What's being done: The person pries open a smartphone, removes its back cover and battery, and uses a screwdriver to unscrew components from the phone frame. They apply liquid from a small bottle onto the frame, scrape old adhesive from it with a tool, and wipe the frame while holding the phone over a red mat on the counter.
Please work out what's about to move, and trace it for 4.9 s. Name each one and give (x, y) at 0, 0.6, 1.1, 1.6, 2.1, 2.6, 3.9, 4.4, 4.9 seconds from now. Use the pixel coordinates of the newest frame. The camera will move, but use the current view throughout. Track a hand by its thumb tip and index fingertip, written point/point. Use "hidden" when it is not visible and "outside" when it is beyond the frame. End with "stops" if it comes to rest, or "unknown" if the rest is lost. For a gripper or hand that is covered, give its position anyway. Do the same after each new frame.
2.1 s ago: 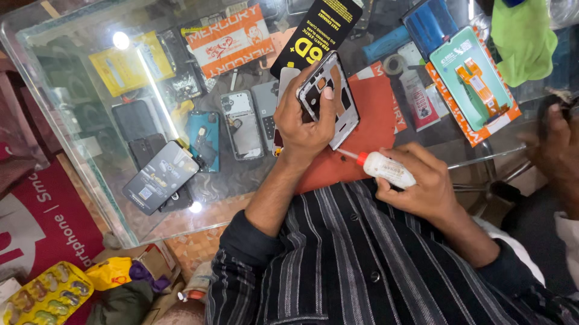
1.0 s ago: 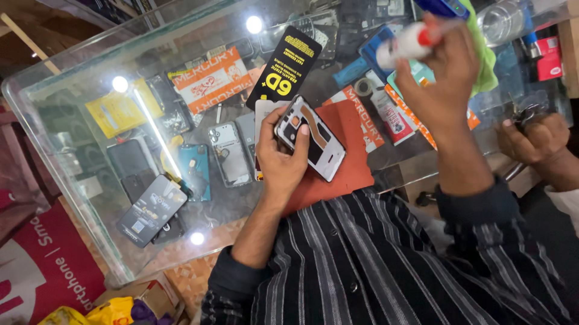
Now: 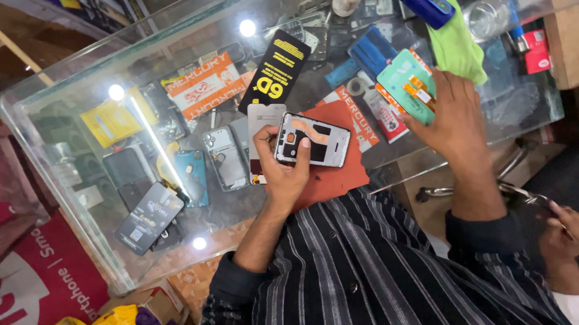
opened smartphone frame: (313, 142) (301, 142) (300, 144) (298, 144) (299, 143) (304, 148) (309, 147) (320, 148) (331, 138)
orange box with green-backed screen on top: (413, 88) (437, 74) (441, 80) stops
metal tweezers: hidden hidden hidden hidden hidden hidden hidden (468, 52) (399, 104)
blue-handled brush: (517, 31) (517, 31) (517, 31) (510, 36) (489, 49) (508, 46) stops
left hand: (305, 142)/(279, 128) (294, 143)/(266, 134) (294, 145)/(268, 137) (292, 143)/(266, 136) (293, 142)/(266, 135) (298, 145)/(272, 139) (303, 149)/(278, 139) (315, 131)/(294, 110) (327, 121)/(293, 97)
right hand: (403, 120)/(435, 70) (430, 91)/(456, 72) (522, 53)/(533, 41) (502, 32)/(518, 12) (465, 58)/(485, 50) unknown

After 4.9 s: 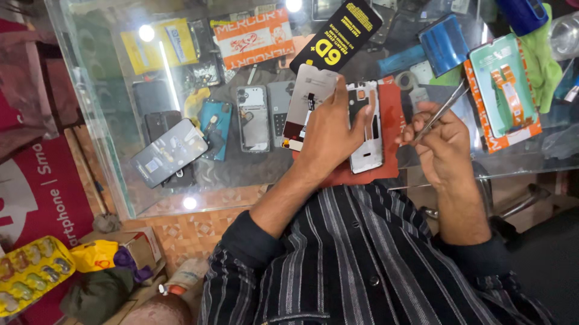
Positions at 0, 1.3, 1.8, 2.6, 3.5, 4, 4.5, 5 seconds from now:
opened smartphone frame: (364, 126) (401, 125) (379, 137) (353, 128) (353, 135) (353, 132) (357, 134) (335, 143)
silver-backed display panel with flex cable: (308, 104) (315, 97) (305, 93) (299, 100) (451, 88) (490, 90) (501, 94) (501, 94)
metal tweezers: (441, 111) (444, 103) (414, 118) hidden hidden (549, 87) (451, 102) (365, 114)
left hand: (366, 108)/(338, 75) (331, 122)/(290, 92) (320, 116)/(284, 86) (309, 113)/(290, 90) (380, 118)/(372, 96) (351, 135)/(320, 96) (353, 124)/(331, 101) (338, 114)/(331, 92)
right hand: (420, 138)/(426, 108) (400, 130)/(423, 112) (380, 147)/(399, 120) (350, 146)/(386, 118) (425, 130)/(482, 111) (465, 122)/(520, 105) (464, 117)/(471, 122) (369, 124)/(370, 112)

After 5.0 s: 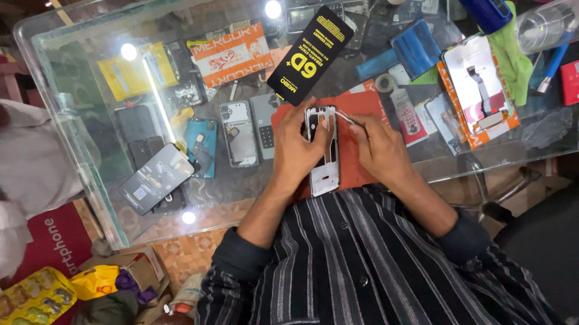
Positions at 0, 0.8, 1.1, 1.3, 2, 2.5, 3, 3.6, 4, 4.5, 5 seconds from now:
metal tweezers: (349, 119) (344, 115) (348, 122) (346, 120) (354, 184) (355, 187) (356, 183) (355, 179) (353, 167) (355, 167) (346, 134)
left hand: (322, 122)/(313, 101) (323, 121)/(322, 106) (325, 120)/(322, 104) (326, 125)/(321, 94) (319, 124)/(315, 90) (313, 131)/(309, 90) (313, 131)/(310, 92) (314, 129)/(311, 91) stops
right hand: (354, 128)/(354, 116) (350, 125)/(348, 114) (353, 131)/(351, 120) (351, 131)/(349, 121) (358, 195)/(355, 179) (356, 198)/(358, 184) (360, 195)/(361, 183) (358, 190)/(358, 180) (357, 181)/(358, 173) (356, 172)/(355, 163) (353, 150)/(352, 142)

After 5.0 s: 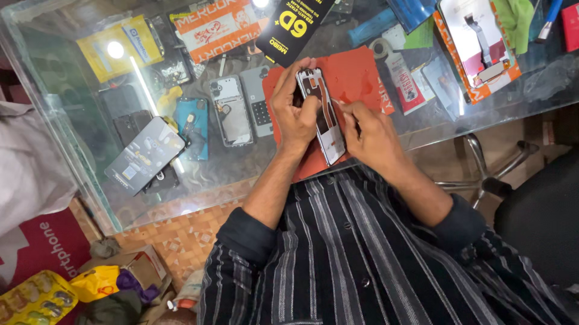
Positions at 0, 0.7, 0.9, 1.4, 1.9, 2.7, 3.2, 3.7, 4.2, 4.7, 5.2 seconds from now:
metal tweezers: (342, 106) (335, 81) (340, 97) (332, 83) (331, 80) (348, 129) (350, 136) (353, 154) (354, 155) (340, 115) (338, 107)
right hand: (350, 122)/(348, 114) (342, 100)/(339, 93) (343, 102)/(341, 95) (339, 96)/(337, 88) (338, 96)/(336, 88) (349, 128)/(345, 121) (356, 153)/(355, 145) (358, 165)/(357, 156) (357, 161)/(355, 153) (348, 135)/(346, 126) (343, 114)/(338, 103)

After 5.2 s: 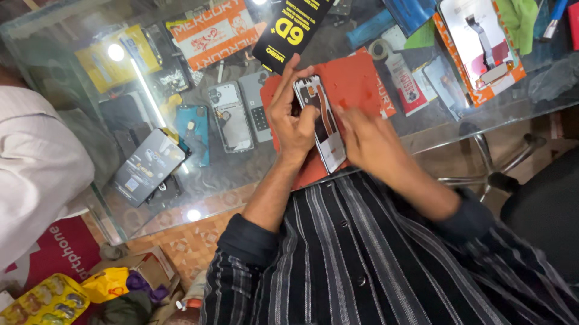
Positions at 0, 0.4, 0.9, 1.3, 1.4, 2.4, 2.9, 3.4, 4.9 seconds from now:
opened smartphone frame: (319, 124) (321, 125) (321, 126) (322, 124) (321, 124) (322, 124) (320, 123) (319, 124) (309, 134)
metal tweezers: (338, 110) (330, 83) (329, 84) (328, 83) (327, 82) (339, 101) (344, 117) (357, 157) (353, 119)
left hand: (307, 106)/(308, 72) (307, 109)/(307, 73) (308, 110)/(308, 73) (309, 110)/(308, 73) (309, 110)/(308, 73) (309, 109)/(307, 72) (307, 108)/(307, 69) (305, 108)/(304, 71) (327, 155)/(287, 129)
right hand: (343, 117)/(338, 106) (335, 93)/(333, 86) (335, 94)/(333, 87) (333, 93)/(331, 86) (333, 94)/(332, 86) (343, 106)/(338, 95) (355, 137)/(348, 122) (362, 168)/(357, 152) (352, 124)/(354, 117)

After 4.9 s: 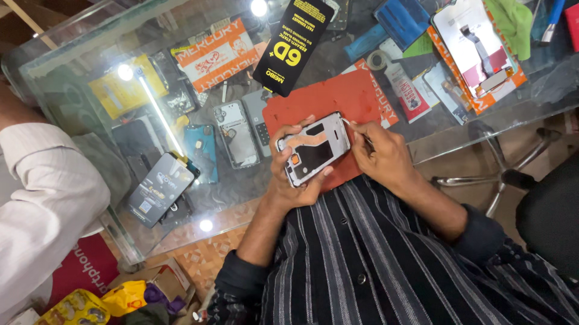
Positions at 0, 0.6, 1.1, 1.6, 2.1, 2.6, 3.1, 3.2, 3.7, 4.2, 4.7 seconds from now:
metal tweezers: (356, 129) (360, 130) (359, 140) (358, 150) (358, 151) (356, 148) (355, 144) (356, 147) (363, 153) stops
left hand: (332, 167)/(290, 146) (339, 165)/(289, 126) (341, 164)/(319, 123) (341, 164)/(318, 121) (342, 163)/(325, 131) (341, 162)/(322, 129) (339, 162)/(317, 124) (339, 163)/(314, 120) (342, 164)/(314, 118) (345, 165)/(316, 118) (346, 164)/(318, 118)
right hand: (356, 134)/(357, 126) (359, 137)/(362, 131) (360, 147)/(360, 141) (361, 160)/(361, 152) (359, 160)/(360, 153) (359, 156)/(358, 149) (359, 154)/(359, 147) (360, 158)/(361, 148) (361, 157)/(364, 149) stops

